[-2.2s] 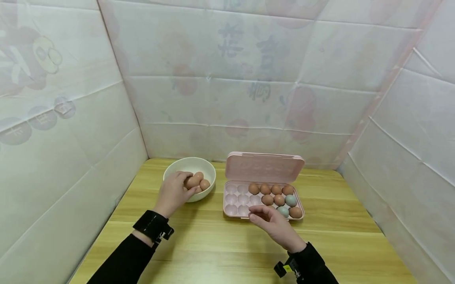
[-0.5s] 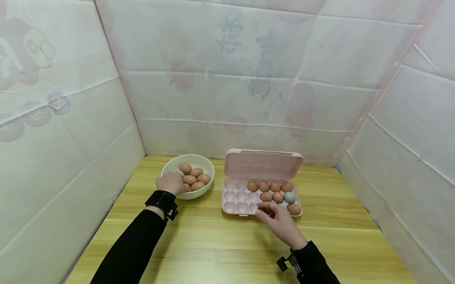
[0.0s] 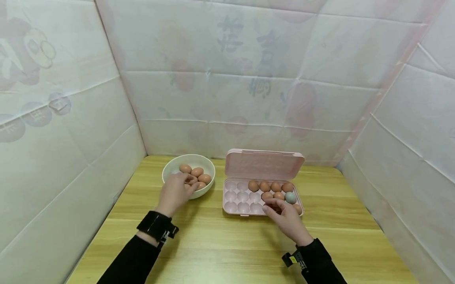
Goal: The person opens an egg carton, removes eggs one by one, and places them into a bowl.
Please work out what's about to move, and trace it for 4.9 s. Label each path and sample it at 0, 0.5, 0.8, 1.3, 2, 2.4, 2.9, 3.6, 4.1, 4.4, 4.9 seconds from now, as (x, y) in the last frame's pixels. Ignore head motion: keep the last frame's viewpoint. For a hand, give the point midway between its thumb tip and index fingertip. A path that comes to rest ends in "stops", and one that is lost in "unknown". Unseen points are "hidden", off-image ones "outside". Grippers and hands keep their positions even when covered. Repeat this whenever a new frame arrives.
brown egg: (254, 185) (254, 185) (254, 185) (252, 185) (253, 185) (247, 191) (243, 213) (240, 219) (239, 217) (219, 198) (176, 180)
left hand: (192, 184) (213, 221) (216, 225) (216, 225) (216, 221) (221, 209) (236, 220) (239, 223) (237, 221) (216, 200) (173, 178)
right hand: (262, 207) (260, 190) (252, 185) (245, 188) (249, 186) (247, 191) (244, 214) (239, 218) (240, 217) (247, 217) (253, 216)

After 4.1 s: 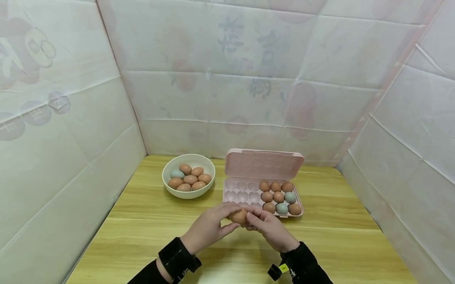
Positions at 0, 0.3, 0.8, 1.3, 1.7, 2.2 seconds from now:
brown egg: (239, 216) (219, 198) (176, 179) (176, 181) (177, 184) (178, 185)
left hand: (237, 220) (216, 200) (173, 177) (171, 183) (175, 189) (176, 186)
right hand: (240, 216) (246, 216) (253, 215) (255, 213) (256, 214) (259, 212)

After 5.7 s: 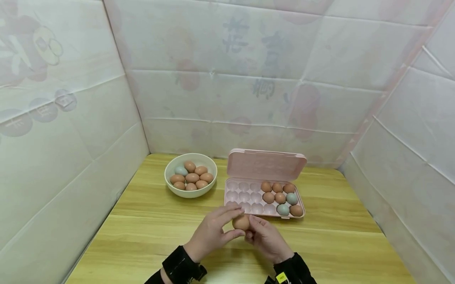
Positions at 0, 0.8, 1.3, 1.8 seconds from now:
brown egg: (241, 222) (215, 194) (187, 178) (189, 178)
left hand: (241, 226) (215, 195) (184, 176) (184, 180)

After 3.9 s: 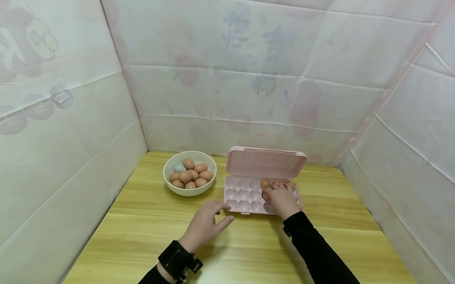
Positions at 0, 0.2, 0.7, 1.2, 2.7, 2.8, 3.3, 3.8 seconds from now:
brown egg: (267, 195) (267, 195) (255, 201) (246, 218) (188, 175) (188, 176) (189, 180) hidden
left hand: (228, 216) (228, 217) (233, 212) (244, 227) (187, 176) stops
right hand: (262, 200) (263, 197) (255, 201) (244, 216) (250, 219) (251, 218) stops

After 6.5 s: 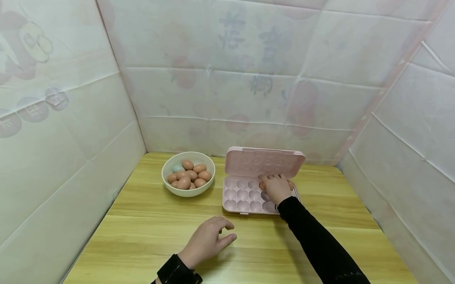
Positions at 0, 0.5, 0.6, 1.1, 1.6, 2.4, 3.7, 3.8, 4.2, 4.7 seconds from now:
brown egg: (264, 185) (263, 181) (262, 184) (246, 211) (239, 223) (230, 216) (199, 180) stops
left hand: (231, 236) (230, 236) (230, 235) (233, 222) (238, 230) (228, 219) (197, 178) (197, 177) (195, 183) (199, 186)
right hand: (262, 185) (259, 184) (259, 186) (246, 210) (235, 222) (237, 222) (248, 219) (249, 219) (249, 219) (254, 217)

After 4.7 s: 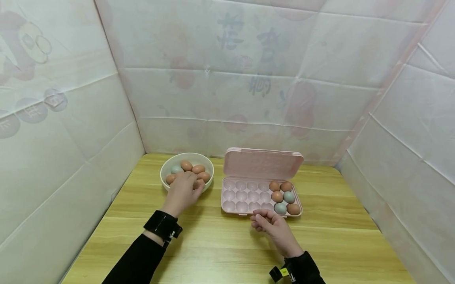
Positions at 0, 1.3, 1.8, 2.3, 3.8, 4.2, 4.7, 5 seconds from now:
pale blue-green egg: (280, 208) (279, 207) (280, 206) (272, 204) (227, 217) (184, 169) (178, 166) (177, 166)
left hand: (197, 187) (213, 225) (213, 224) (215, 224) (226, 219) (184, 170) (173, 167) (170, 168)
right hand: (253, 217) (276, 209) (277, 207) (270, 204) (238, 224) (239, 224) unknown

